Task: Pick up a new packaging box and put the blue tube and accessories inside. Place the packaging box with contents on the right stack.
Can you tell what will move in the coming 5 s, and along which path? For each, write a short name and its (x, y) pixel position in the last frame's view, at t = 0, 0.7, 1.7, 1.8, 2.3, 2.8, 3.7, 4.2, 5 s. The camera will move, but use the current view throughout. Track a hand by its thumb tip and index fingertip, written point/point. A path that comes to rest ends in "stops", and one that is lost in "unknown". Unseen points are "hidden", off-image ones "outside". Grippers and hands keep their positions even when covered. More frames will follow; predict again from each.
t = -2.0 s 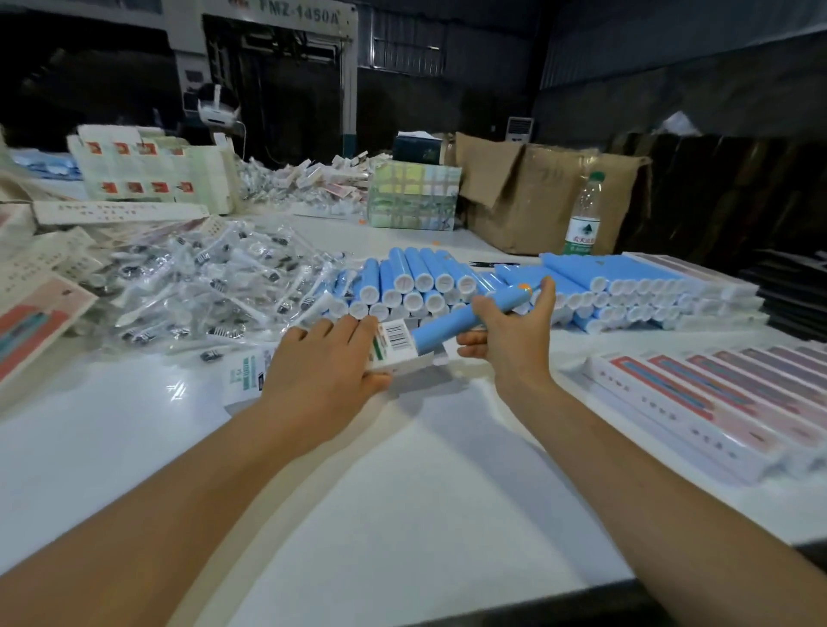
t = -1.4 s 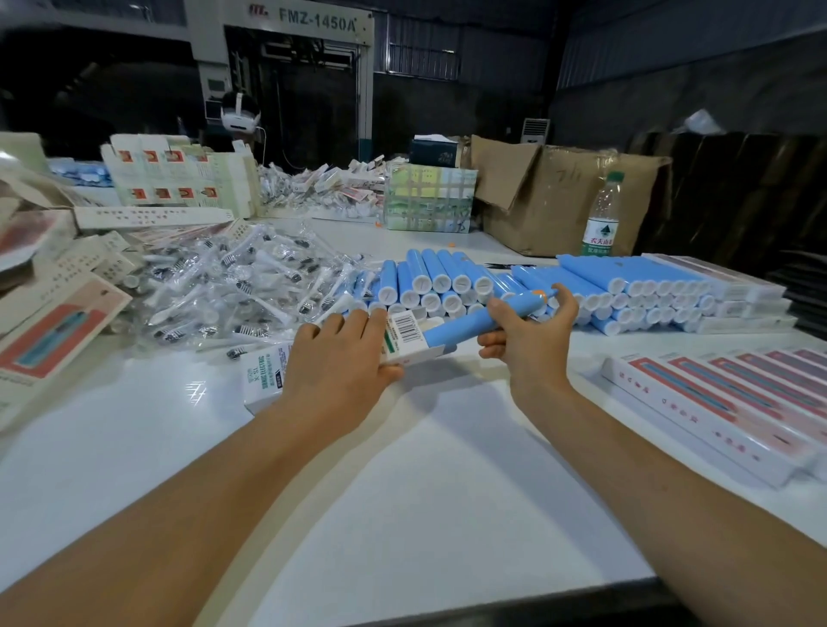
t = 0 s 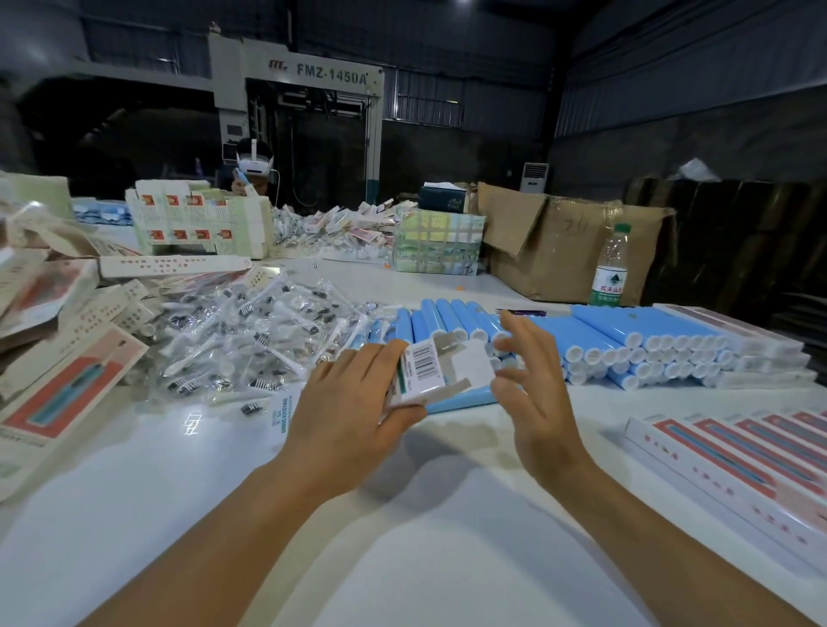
white and pink toothbrush box: (368, 390) (362, 418) (370, 427) (371, 427) (369, 428) (362, 424) (488, 402) (752, 484) hidden
left hand: (424, 400)/(406, 337) (439, 414)/(413, 346) (429, 443)/(403, 379) (428, 450)/(400, 384) (425, 453)/(397, 384) (444, 406)/(412, 336) (311, 327)/(328, 347) (355, 351)/(369, 357) unknown
right hand: (492, 379)/(492, 313) (460, 408)/(431, 347) (461, 383)/(441, 374) (461, 385)/(438, 373) (458, 383)/(437, 383) (453, 379)/(442, 375) (500, 432)/(490, 373) (737, 481)/(734, 449) (411, 437)/(419, 457)

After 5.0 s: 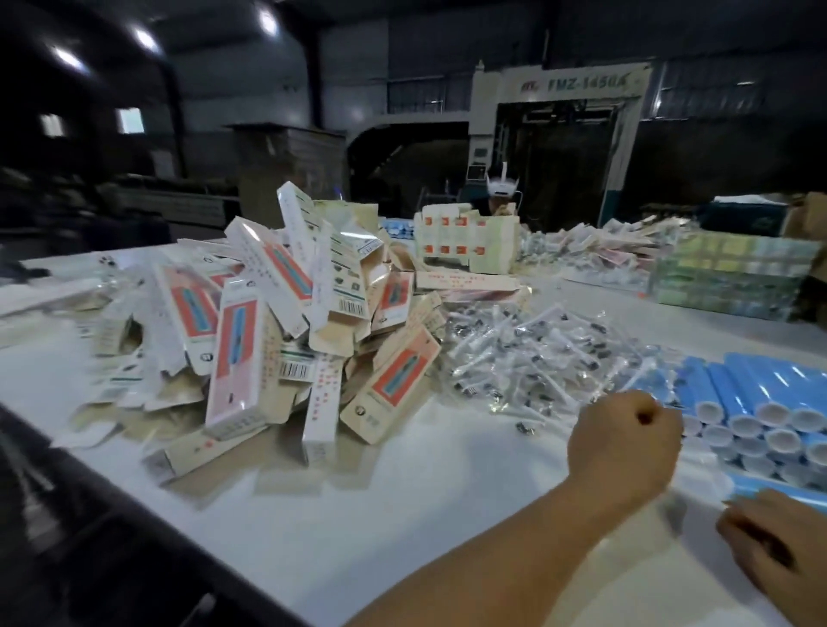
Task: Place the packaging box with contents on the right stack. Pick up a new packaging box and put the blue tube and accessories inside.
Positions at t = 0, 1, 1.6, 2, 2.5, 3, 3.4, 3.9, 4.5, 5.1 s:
blue tube: (782, 491) (782, 491) (782, 491) (782, 491) (796, 501) (785, 470) (752, 489) hidden hidden hidden
white and pink toothbrush box: (392, 300) (498, 266) (692, 577) (629, 479) (590, 456) (569, 439) (607, 462) (621, 481) (629, 497) (630, 479)
wrapped white brush head: hidden hidden hidden hidden hidden hidden hidden hidden (564, 379) outside
right hand: (719, 526)/(733, 557) (704, 499)/(697, 505) (794, 498)/(777, 505) (785, 480)/(762, 512) outside outside (816, 497)/outside outside/(814, 438) (595, 386)/(573, 386) outside

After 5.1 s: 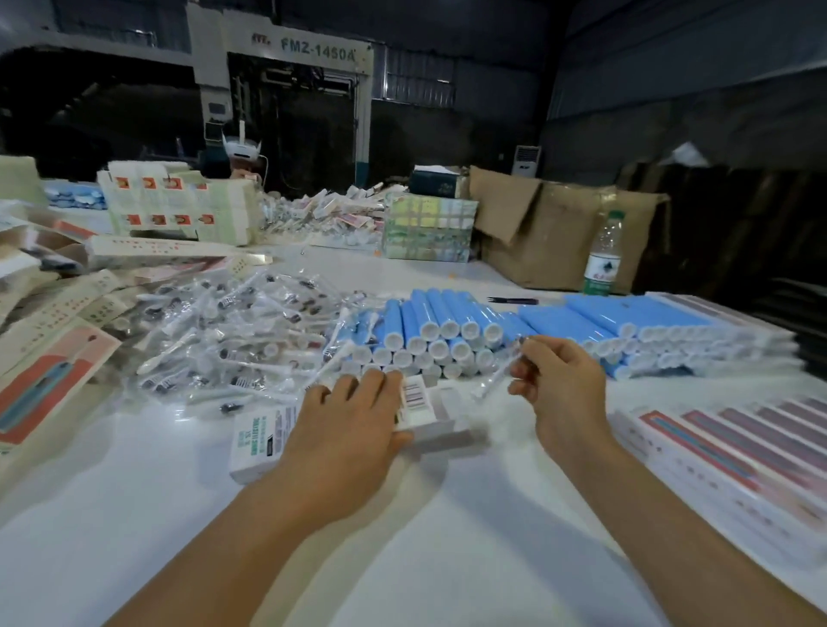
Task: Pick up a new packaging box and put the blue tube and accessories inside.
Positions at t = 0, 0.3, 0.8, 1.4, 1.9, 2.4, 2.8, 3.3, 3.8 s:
white and pink toothbrush box: (336, 427) (361, 439) (346, 429) (359, 444) (370, 438) (362, 443) (365, 440) (364, 443) (360, 449)
wrapped white brush head: (498, 374) (466, 386) hidden hidden hidden hidden hidden hidden hidden
left hand: (413, 418)/(404, 358) (436, 422)/(424, 361) (417, 401)/(396, 346) (435, 423)/(417, 364) (443, 408)/(419, 345) (430, 426)/(417, 354) (435, 446)/(412, 377) (440, 426)/(423, 352) (428, 445)/(407, 374)
right hand: (521, 346)/(522, 344) (479, 371)/(479, 377) (458, 392)/(446, 400) (456, 404)/(432, 397) (453, 379)/(431, 377) (454, 383)/(421, 395) (452, 400)/(428, 390) (455, 399)/(445, 366) (453, 398)/(453, 410)

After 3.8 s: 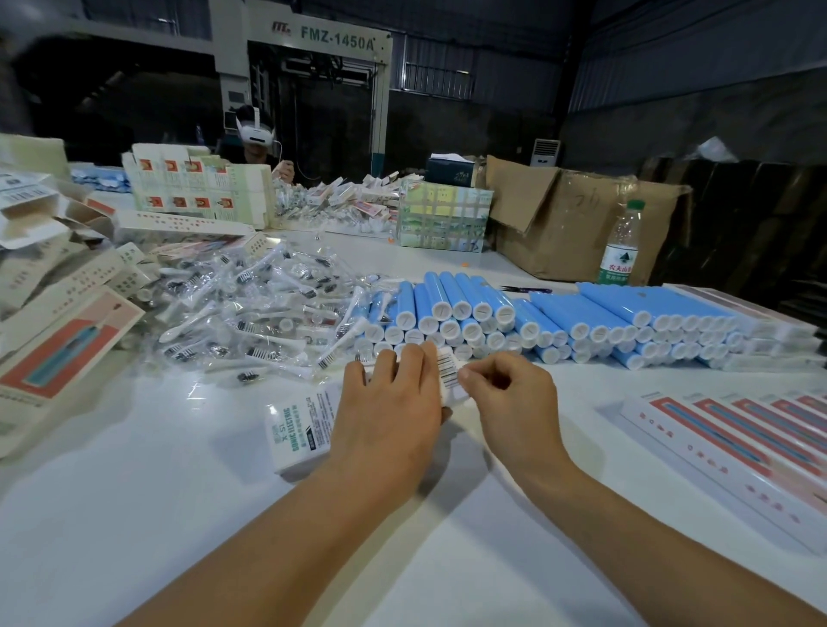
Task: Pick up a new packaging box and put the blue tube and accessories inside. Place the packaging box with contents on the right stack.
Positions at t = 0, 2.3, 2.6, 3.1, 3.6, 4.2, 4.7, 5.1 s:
white and pink toothbrush box: (366, 411) (815, 479) (738, 445) stops
white and pink toothbrush box: hidden hidden outside outside outside (182, 286) (341, 418) (358, 425)
blue tube: hidden hidden hidden hidden hidden hidden (519, 302) (497, 295)
left hand: (433, 416)/(414, 346) (394, 345)/(395, 348) (416, 385)/(417, 414) (377, 348)/(371, 374) outside/(22, 251) (273, 348)/(266, 245) (432, 423)/(403, 374) (435, 425)/(405, 379)
right hand: (459, 370)/(459, 380) (785, 477)/(774, 440) (493, 383)/(508, 408) (435, 424)/(433, 431) (432, 422)/(431, 429) (414, 398)/(414, 412) (536, 308)/(529, 323) (482, 281)/(494, 290)

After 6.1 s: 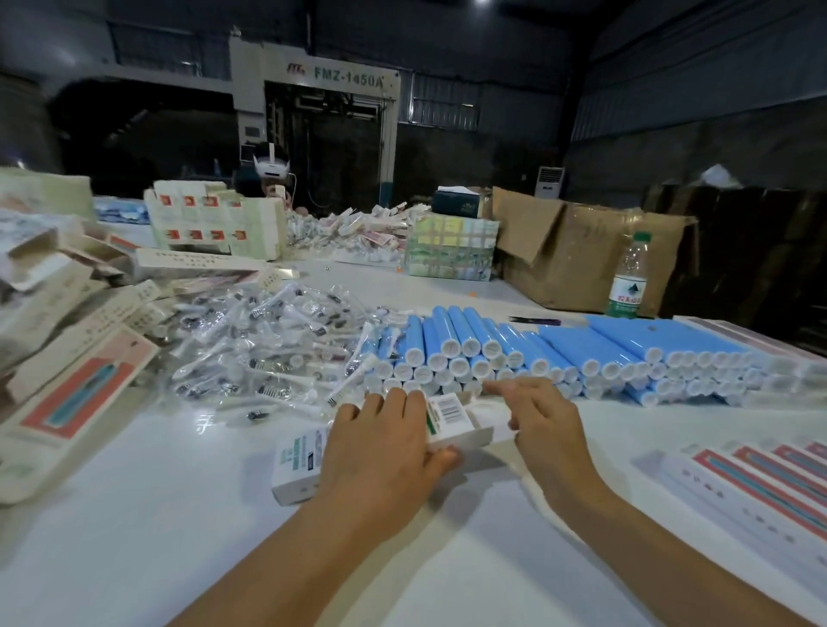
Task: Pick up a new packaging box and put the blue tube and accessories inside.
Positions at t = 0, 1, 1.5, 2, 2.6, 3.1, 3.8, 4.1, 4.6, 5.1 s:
white and pink toothbrush box: (377, 446) (377, 464) (370, 441) (377, 426) (377, 430) (383, 444) (389, 446) (385, 446) (387, 439) (392, 441)
wrapped white brush head: hidden (353, 332) (482, 394) hidden hidden hidden hidden hidden hidden hidden
left hand: (463, 436)/(425, 400) (439, 458)/(405, 421) (458, 433)/(421, 390) (461, 423)/(417, 367) (459, 422)/(410, 364) (473, 439)/(427, 382) (469, 455)/(430, 400) (446, 477)/(422, 415) (473, 454)/(420, 402) (464, 461)/(425, 403)
right hand: (502, 383)/(482, 388) (362, 330)/(340, 315) (505, 378)/(508, 377) (519, 374)/(499, 369) (471, 412)/(451, 395) (467, 414)/(450, 409) (463, 403)/(454, 412) (468, 390)/(430, 406) (478, 402)/(465, 377) (479, 399)/(445, 385)

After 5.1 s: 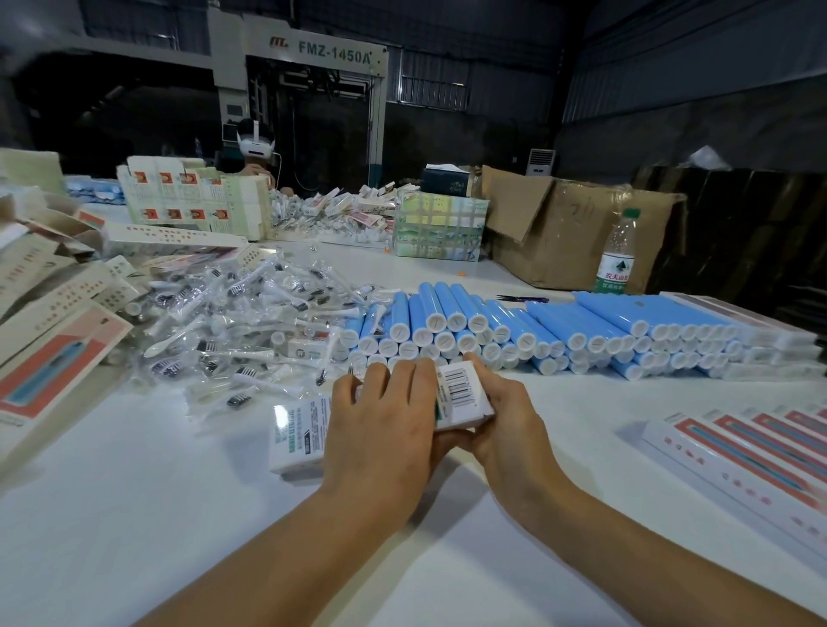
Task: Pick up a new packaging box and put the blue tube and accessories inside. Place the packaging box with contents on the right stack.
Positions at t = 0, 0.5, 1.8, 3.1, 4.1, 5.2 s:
white and pink toothbrush box: (381, 418) (358, 423) (369, 413) (783, 495) hidden (663, 452)
white and pink toothbrush box: (41, 375) (41, 375) (41, 375) (41, 375) (41, 375) (328, 348)
left hand: (452, 434)/(413, 376) (446, 422)/(400, 368) (463, 382)/(411, 353) (366, 351)/(388, 376) (306, 320)/(297, 328) (371, 328)/(367, 351)
right hand: (468, 371)/(434, 358) (452, 384)/(453, 390) (480, 366)/(456, 368) (775, 505)/(761, 460) (433, 430)/(431, 441) (423, 402)/(420, 336)

